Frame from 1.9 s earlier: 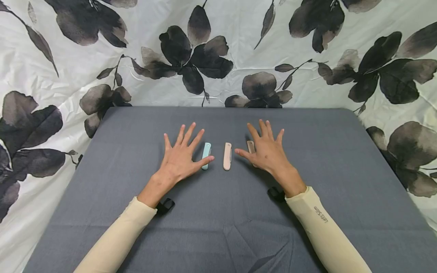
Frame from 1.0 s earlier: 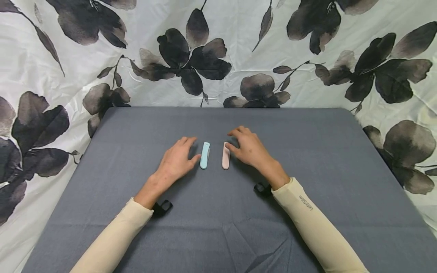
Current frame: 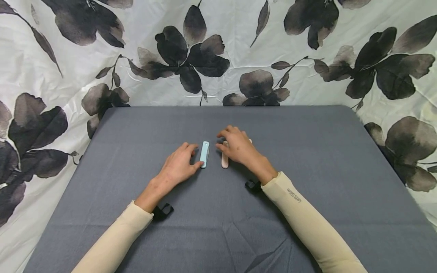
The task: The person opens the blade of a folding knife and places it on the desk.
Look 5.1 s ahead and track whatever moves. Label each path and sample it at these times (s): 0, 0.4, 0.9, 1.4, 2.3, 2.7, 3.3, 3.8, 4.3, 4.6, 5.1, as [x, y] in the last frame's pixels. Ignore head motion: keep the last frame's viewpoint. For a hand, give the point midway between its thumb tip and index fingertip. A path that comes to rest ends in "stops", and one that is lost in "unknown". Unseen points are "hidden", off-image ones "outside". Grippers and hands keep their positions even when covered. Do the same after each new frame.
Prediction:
light blue folding knife: [204, 154] [204, 154] [204, 154] [204, 154] [203, 154] [203, 152] [201, 143] stops
left hand: [206, 155] [207, 158] [209, 161] [209, 160] [208, 159] [206, 157] [205, 150] [205, 148] [205, 148] [206, 147] [205, 144]
right hand: [221, 142] [219, 143] [216, 144] [213, 144] [210, 146] [210, 144] [208, 135] stops

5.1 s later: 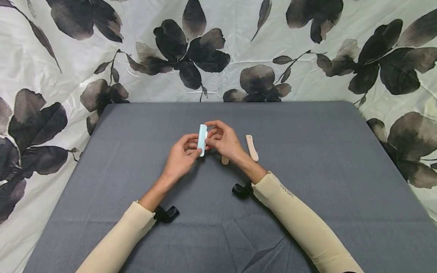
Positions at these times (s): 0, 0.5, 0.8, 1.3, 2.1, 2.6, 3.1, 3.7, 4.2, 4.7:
right hand: [209, 132] [209, 133] [210, 134] [209, 134] [208, 133] [211, 134] [214, 138] [217, 139] [220, 139] [222, 136]

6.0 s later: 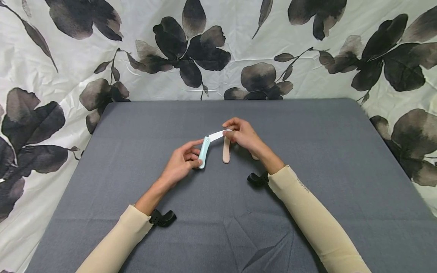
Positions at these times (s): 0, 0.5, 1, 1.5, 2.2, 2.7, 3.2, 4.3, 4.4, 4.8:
left hand: [208, 151] [210, 147] [212, 146] [213, 148] [214, 151] [214, 153] [215, 151] [215, 158] stops
right hand: [228, 130] [229, 124] [230, 124] [230, 124] [226, 122] [224, 122] [224, 122] [221, 126] stops

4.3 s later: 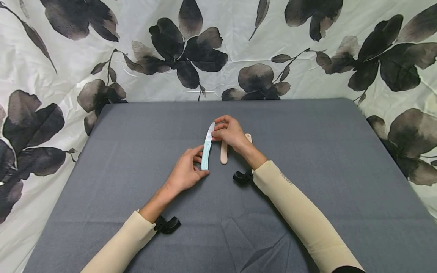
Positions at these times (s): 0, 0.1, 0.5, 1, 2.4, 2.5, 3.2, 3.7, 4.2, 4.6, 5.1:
left hand: [212, 159] [212, 160] [209, 161] [208, 160] [206, 161] [206, 161] [215, 154] [226, 157] stops
right hand: [218, 127] [217, 128] [215, 130] [214, 131] [213, 132] [213, 132] [226, 128] [232, 134] [232, 139] stops

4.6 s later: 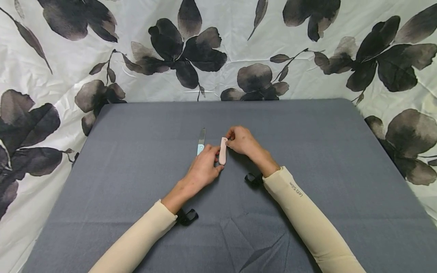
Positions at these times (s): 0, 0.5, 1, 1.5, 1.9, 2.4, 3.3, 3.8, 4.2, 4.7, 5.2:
pale pink folding knife: [223, 151] [223, 150] [222, 144] [220, 141] [220, 138] [220, 140] [219, 143] stops
left hand: [228, 158] [228, 156] [226, 150] [225, 147] [223, 141] [223, 142] [222, 146] [221, 143] [221, 144] stops
right hand: [231, 140] [229, 140] [229, 136] [227, 132] [227, 131] [227, 133] [230, 137] [226, 136] [229, 137] [234, 138] [236, 138]

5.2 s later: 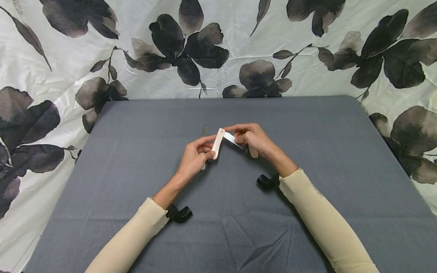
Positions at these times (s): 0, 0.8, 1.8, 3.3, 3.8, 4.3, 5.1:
pale pink folding knife: [218, 141] [218, 139] [218, 143] [221, 153] [222, 164] [223, 155] [227, 145]
left hand: [221, 145] [221, 144] [219, 148] [217, 158] [217, 167] [220, 159] [227, 154]
right hand: [236, 135] [236, 131] [237, 138] [240, 148] [241, 154] [241, 139] [245, 123]

